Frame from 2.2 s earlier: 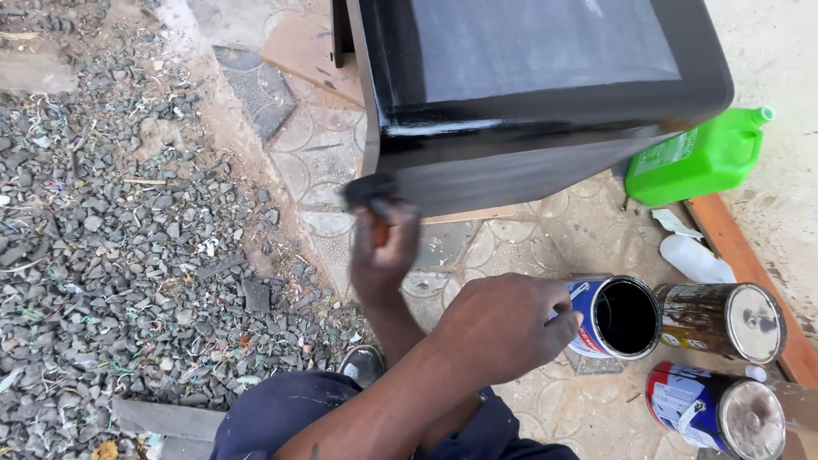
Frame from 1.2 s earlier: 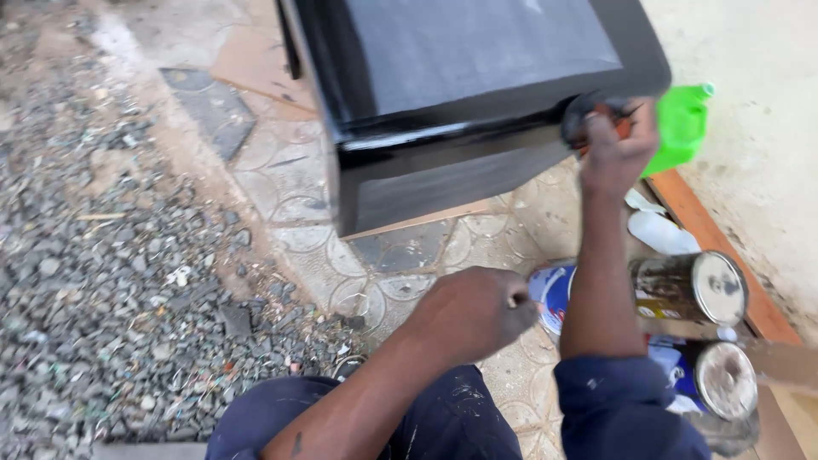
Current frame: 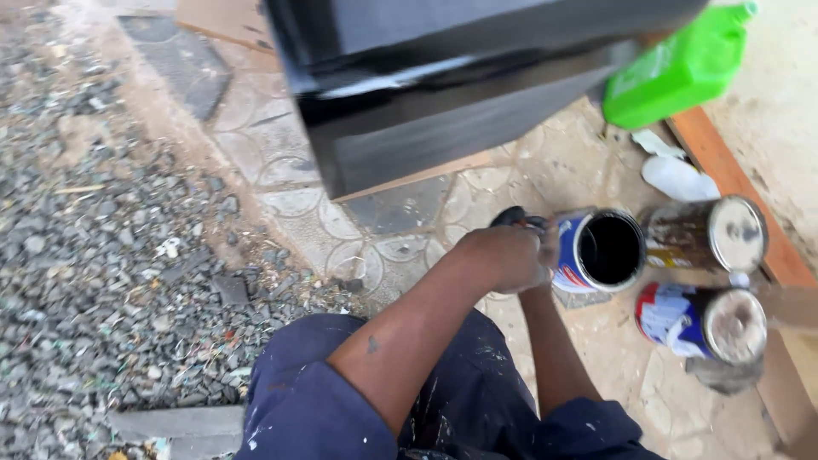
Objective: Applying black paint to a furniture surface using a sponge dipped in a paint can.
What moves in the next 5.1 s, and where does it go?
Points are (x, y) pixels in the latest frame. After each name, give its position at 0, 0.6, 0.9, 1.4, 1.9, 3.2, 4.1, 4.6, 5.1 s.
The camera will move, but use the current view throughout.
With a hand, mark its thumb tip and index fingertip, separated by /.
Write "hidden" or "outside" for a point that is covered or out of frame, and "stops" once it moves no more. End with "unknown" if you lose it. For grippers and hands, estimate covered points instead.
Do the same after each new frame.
black paint-soaked sponge with orange end: (514, 220) (613, 319) (590, 312) (592, 302) (589, 319) (535, 262) (543, 279) (546, 274) (548, 274)
open blue can of black paint: (598, 252) (598, 252) (598, 252) (601, 248) (588, 260) (559, 263) stops
left hand: (540, 273)/(527, 272) (588, 269)/(572, 256) (570, 270)/(553, 254) (554, 255)/(535, 239) (568, 267)/(545, 254) (542, 260)/(528, 242) (540, 255)/(527, 239) stops
right hand: (469, 226)/(483, 223) (623, 318)/(619, 315) (596, 306)/(593, 306) (587, 288)/(587, 295) (576, 311)/(579, 316) (540, 261)/(540, 264) (546, 276)/(543, 277) (552, 262)/(545, 275) (554, 262)/(550, 274)

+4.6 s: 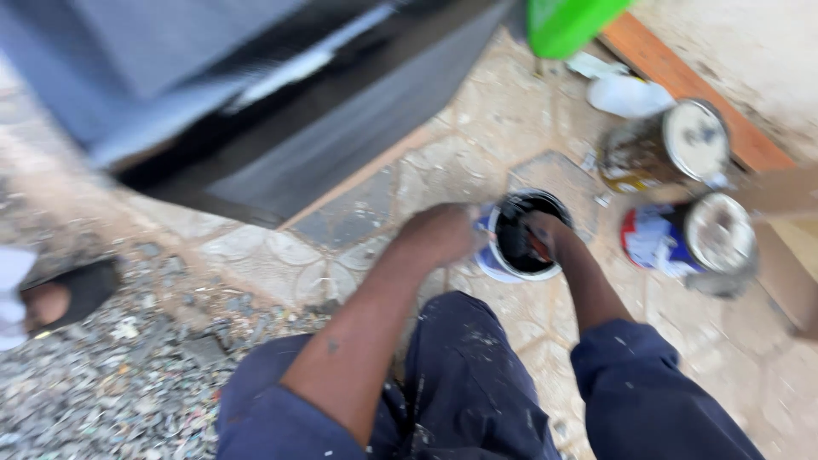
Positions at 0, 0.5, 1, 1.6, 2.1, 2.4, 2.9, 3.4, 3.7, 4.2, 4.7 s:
black paint-soaked sponge with orange end: (520, 235) (523, 234) (528, 236) (532, 235) (549, 226) (552, 193) (36, 208) outside (40, 218) (143, 203) (225, 194)
left hand: (486, 233)/(473, 219) (485, 232)/(475, 217) (478, 230)/(470, 213) (476, 231)/(470, 213) (448, 230)/(448, 240) (401, 236)/(395, 267) outside outside outside outside outside
right hand: (523, 221)/(520, 235) (526, 220)/(524, 234) (527, 222)/(527, 235) (532, 219)/(531, 231) (550, 208)/(551, 213) (558, 161)/(547, 174) (13, 133)/(38, 175) outside outside (86, 160)/(27, 152) (215, 142)/(183, 135)

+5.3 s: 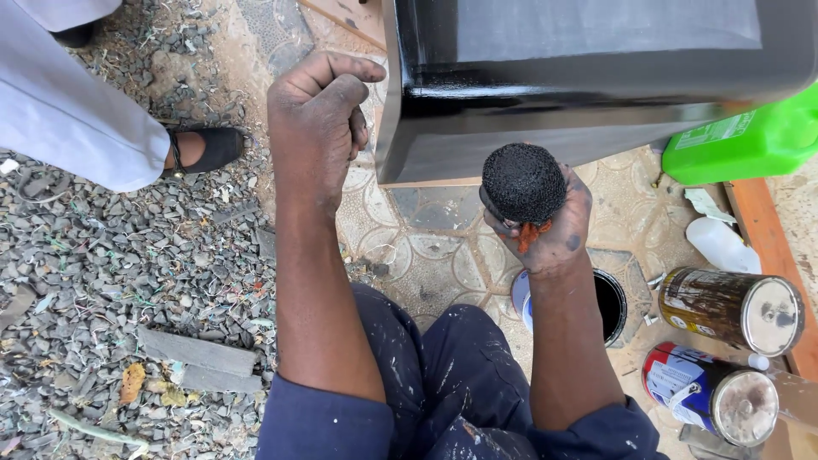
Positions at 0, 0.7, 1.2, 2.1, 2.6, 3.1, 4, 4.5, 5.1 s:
black paint-soaked sponge with orange end: (523, 189) (531, 178) (541, 201) (556, 152) (484, 155) (728, 150) (653, 140) (582, 147) (511, 152)
left hand: (355, 93)/(381, 82) (473, 207)/(480, 212) (528, 249)/(513, 262) (581, 292)/(545, 314) (587, 275)/(544, 289) (578, 264)/(533, 268) (607, 293)/(562, 308) (614, 306)/(562, 320) (584, 301)/(537, 311)
right hand: (548, 167)/(523, 152) (539, 185)/(543, 185) (592, 205)/(556, 211) (555, 155)/(571, 159) (543, 153)/(546, 158) (738, 147)/(751, 154) (662, 150)/(667, 156) (589, 143)/(599, 157) (546, 148)/(550, 156)

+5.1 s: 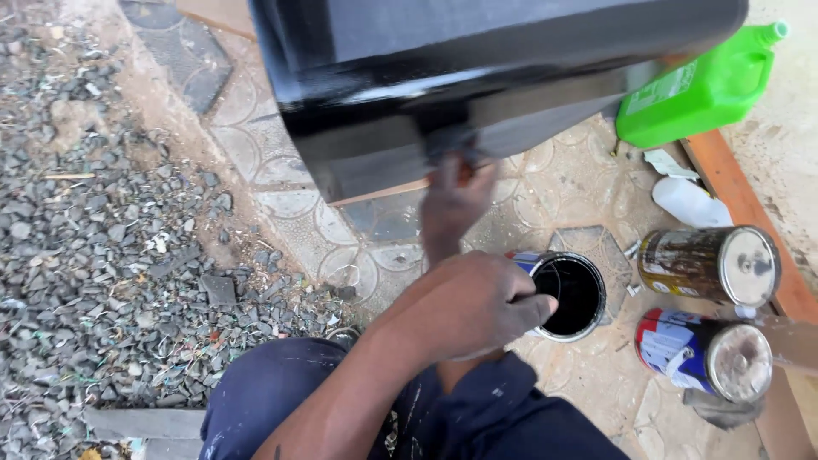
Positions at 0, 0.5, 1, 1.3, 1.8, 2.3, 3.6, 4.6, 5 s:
black paint-soaked sponge with orange end: (452, 148) (635, 118) (285, 185) (359, 184) (632, 121) (459, 155) (539, 288) (550, 305) (550, 306)
left hand: (547, 307)/(497, 327) (530, 277)/(493, 310) (551, 316)/(512, 342) (541, 306)/(506, 332) (531, 288)/(484, 291) (544, 292)/(506, 319) (533, 266)/(527, 260) stops
right hand: (488, 138)/(493, 145) (638, 117)/(653, 121) (267, 197)/(278, 194) (346, 192)/(356, 203) (636, 118)/(654, 124) (458, 164)/(466, 162) (544, 287)/(543, 279) (552, 302)/(547, 294) (552, 291)/(547, 299)

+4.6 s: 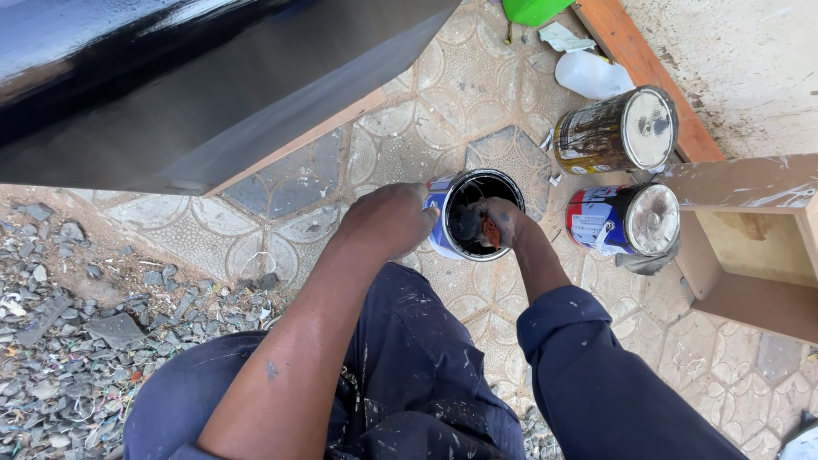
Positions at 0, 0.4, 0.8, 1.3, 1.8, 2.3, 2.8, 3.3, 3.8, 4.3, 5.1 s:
black paint-soaked sponge with orange end: (474, 225) (476, 225) (479, 218) (354, 125) (333, 108) (495, 12) (160, 209) (410, 63) (352, 92) (150, 212) (515, 24)
left hand: (430, 208)/(421, 195) (425, 210)/(417, 194) (430, 219)/(422, 206) (445, 237)/(422, 257) (457, 222)/(429, 250) (432, 227)/(398, 251) (453, 250)/(434, 265) (445, 235)/(428, 251) (446, 238)/(430, 249) (436, 254)/(422, 262) (442, 220)/(408, 249)
right hand: (475, 222)/(469, 215) (474, 209)/(472, 218) (474, 199)/(474, 208) (363, 124)/(370, 123) (332, 105)/(337, 113) (498, 9)/(509, 12) (156, 220)/(158, 208) (418, 64)/(431, 68) (350, 86)/(361, 89) (144, 200)/(170, 199) (519, 18)/(539, 16)

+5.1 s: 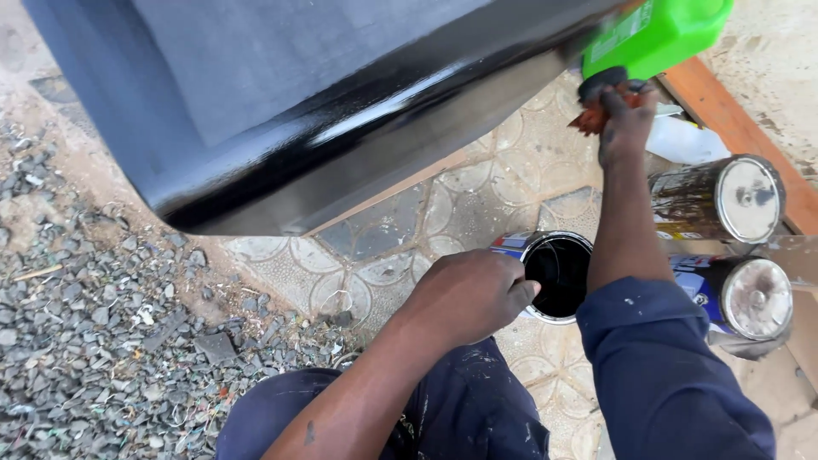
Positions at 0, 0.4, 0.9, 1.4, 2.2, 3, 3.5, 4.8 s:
black paint-soaked sponge with orange end: (601, 95) (476, 144) (222, 285) (398, 193) (409, 187) (284, 271) (557, 270) (532, 266)
left hand: (534, 283)/(497, 307) (535, 288)/(518, 306) (521, 317)/(505, 324) (523, 308)/(502, 315) (539, 289)/(523, 297) (527, 307)/(518, 308) (536, 292)/(520, 291) (515, 265)/(505, 253)
right hand: (605, 89)/(627, 88) (478, 143)/(490, 140) (209, 288)/(226, 278) (400, 190)/(399, 193) (409, 185)/(420, 179) (292, 261)/(292, 248) (556, 264)/(561, 250) (535, 264)/(538, 268)

